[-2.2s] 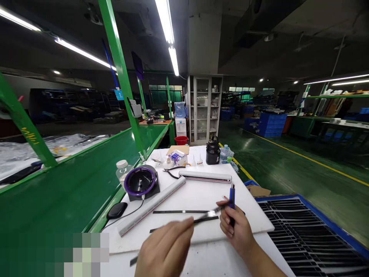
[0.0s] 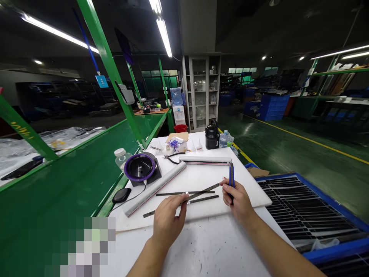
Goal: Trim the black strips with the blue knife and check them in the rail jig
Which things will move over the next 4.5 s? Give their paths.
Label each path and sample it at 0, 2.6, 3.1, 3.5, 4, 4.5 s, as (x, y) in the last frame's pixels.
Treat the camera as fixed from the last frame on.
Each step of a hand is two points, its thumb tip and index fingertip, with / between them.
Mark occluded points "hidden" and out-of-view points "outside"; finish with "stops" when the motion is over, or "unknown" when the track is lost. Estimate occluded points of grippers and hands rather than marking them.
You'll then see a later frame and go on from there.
blue utility knife: (232, 182) outside outside outside outside hidden
thin black strip: (186, 200) outside outside outside outside outside
left hand: (184, 203)/(187, 196) outside outside outside outside outside
right hand: (224, 185)/(222, 185) outside outside outside outside outside

